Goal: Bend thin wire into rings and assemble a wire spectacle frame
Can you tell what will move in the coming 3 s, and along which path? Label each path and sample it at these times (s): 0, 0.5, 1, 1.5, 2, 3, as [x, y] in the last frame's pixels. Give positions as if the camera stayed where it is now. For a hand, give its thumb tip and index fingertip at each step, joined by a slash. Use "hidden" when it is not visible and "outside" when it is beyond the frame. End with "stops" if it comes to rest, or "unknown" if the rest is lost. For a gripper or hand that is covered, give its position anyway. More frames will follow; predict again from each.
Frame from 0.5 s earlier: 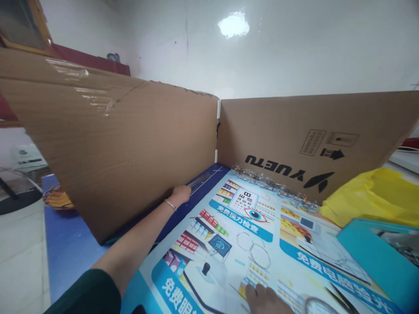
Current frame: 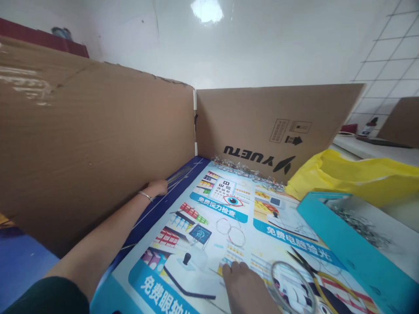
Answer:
right hand: [239, 283]/[227, 275] [237, 288]/[226, 280] [235, 289]/[226, 282] [235, 290]/[227, 282] [241, 291]/[228, 281] [242, 273]/[236, 275]

